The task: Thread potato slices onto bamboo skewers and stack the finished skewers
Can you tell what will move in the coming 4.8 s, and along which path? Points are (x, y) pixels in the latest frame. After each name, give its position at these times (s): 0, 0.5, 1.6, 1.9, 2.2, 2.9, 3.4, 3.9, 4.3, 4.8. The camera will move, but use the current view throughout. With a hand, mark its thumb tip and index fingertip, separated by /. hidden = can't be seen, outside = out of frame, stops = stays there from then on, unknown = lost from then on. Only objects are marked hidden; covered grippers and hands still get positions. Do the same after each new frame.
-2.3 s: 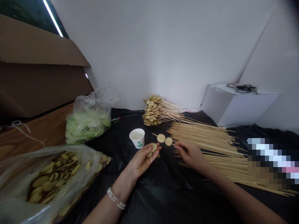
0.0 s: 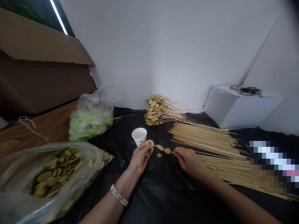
bamboo skewer with potato slices: (167, 151) (166, 151) (166, 150) (167, 142) (175, 132) (176, 105) (161, 98) stops
round potato slice: (150, 144) (151, 144) (152, 144) (152, 139) (162, 125) (165, 98) (152, 94) stops
round potato slice: hidden hidden hidden (148, 152) (149, 150) (151, 148) (151, 150) (150, 150) (153, 147) (153, 145)
left hand: (151, 144)/(149, 142) (152, 144)/(151, 143) (153, 144)/(152, 143) (147, 141)/(150, 141) (150, 154)/(151, 139) (156, 145)/(155, 143) (157, 146)/(156, 146) (156, 147)/(155, 145) (153, 144)/(154, 140) (149, 141)/(155, 139)
right hand: (176, 154)/(176, 160) (174, 155)/(174, 161) (172, 153)/(173, 158) (178, 147)/(178, 150) (186, 139)/(184, 141) (183, 110)/(182, 112) (167, 100)/(165, 102) (168, 100)/(167, 99) (174, 122)/(170, 121) (188, 146)/(186, 148)

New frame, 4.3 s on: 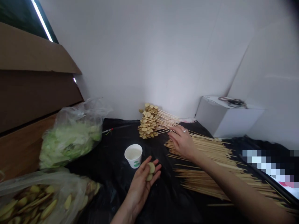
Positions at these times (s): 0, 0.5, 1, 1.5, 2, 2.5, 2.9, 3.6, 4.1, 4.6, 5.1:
thin bamboo skewer: hidden hidden (192, 162) (182, 158) (179, 158) (174, 157) (169, 163) (167, 166) (167, 166) (167, 166) (166, 168)
round potato slice: (151, 167) (151, 165) (157, 165) (159, 166) (157, 166) (154, 167) (149, 164) (150, 164) (150, 164) stops
round potato slice: (149, 177) (147, 175) (153, 174) (155, 173) (153, 175) (151, 177) (146, 175) (146, 176) hidden hidden hidden
left hand: (151, 164)/(151, 158) (146, 161)/(152, 158) (153, 187)/(155, 157) (156, 187)/(158, 158) (155, 167)/(158, 159) (153, 166)/(155, 161) (150, 163)/(149, 161) (150, 163)/(148, 162) (151, 164)/(150, 162) (152, 164)/(150, 163) (154, 165)/(151, 164)
right hand: (172, 137)/(168, 135) (188, 163)/(186, 165) (202, 170)/(199, 173) (186, 159)/(185, 161) (184, 159)/(183, 161) (180, 159)/(179, 162) (180, 168)/(171, 162) (180, 172)/(170, 165) stops

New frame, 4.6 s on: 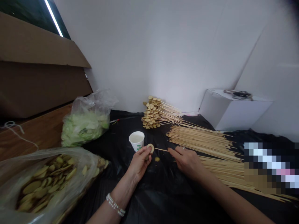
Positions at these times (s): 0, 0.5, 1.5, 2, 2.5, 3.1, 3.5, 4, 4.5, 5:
left hand: (152, 148)/(150, 147) (153, 148)/(151, 148) (155, 150)/(152, 150) (152, 146)/(153, 149) (153, 147)/(153, 149) (154, 148)/(153, 150) (156, 149)/(155, 151) (157, 150)/(156, 152) (152, 146)/(152, 148) (153, 147)/(153, 149)
right hand: (178, 156)/(168, 150) (176, 156)/(167, 151) (173, 158)/(168, 160) (169, 156)/(167, 157) (172, 155)/(170, 158) stops

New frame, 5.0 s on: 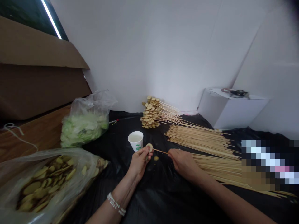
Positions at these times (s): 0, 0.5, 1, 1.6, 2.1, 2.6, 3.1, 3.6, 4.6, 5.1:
round potato slice: (149, 148) (150, 148) (152, 149) (152, 149) (156, 152) (158, 152) (160, 149) (162, 147) (163, 147) (162, 150)
round potato slice: hidden hidden hidden hidden hidden hidden (152, 160) (149, 152) (148, 147) (147, 147)
left hand: (152, 146)/(152, 148) (153, 147)/(153, 149) (155, 148)/(155, 150) (156, 148)/(156, 150) (159, 150)/(159, 153) (160, 151)/(161, 154) (155, 148)/(158, 151) (154, 155)/(153, 142) (153, 148)/(149, 146) (148, 146)/(148, 144)

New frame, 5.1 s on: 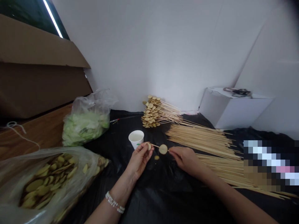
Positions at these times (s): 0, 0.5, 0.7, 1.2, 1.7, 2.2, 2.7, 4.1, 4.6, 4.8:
right hand: (171, 152)/(169, 155) (173, 153)/(170, 156) (173, 153)/(171, 157) (173, 153)/(171, 157) (172, 155)/(170, 158) (172, 155)/(171, 160) (169, 156)/(171, 162) (171, 155)/(171, 161) (170, 156)/(172, 163) (170, 157)/(171, 164)

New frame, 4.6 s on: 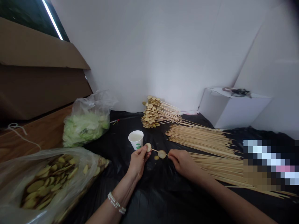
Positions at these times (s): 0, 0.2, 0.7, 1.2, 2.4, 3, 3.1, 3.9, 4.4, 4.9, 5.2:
round potato slice: (148, 147) (149, 148) (149, 148) (150, 148) (150, 148) (150, 148) (152, 149) (157, 147) stops
left hand: (150, 145)/(150, 147) (150, 145)/(150, 147) (151, 146)/(152, 148) (151, 147)/(152, 148) (152, 147)/(153, 149) (153, 147)/(154, 149) (154, 147)/(155, 150) (150, 147)/(153, 150) (79, 158)/(87, 154) (72, 172)/(72, 167) (121, 160)/(122, 148)
right hand: (170, 156)/(171, 163) (169, 157)/(171, 164) (169, 157)/(170, 164) (169, 157)/(170, 164) (168, 157)/(170, 164) (168, 157)/(167, 163) (168, 157)/(165, 160) (169, 154)/(168, 158) (170, 154)/(169, 155) (169, 154)/(168, 156) (168, 153)/(167, 157)

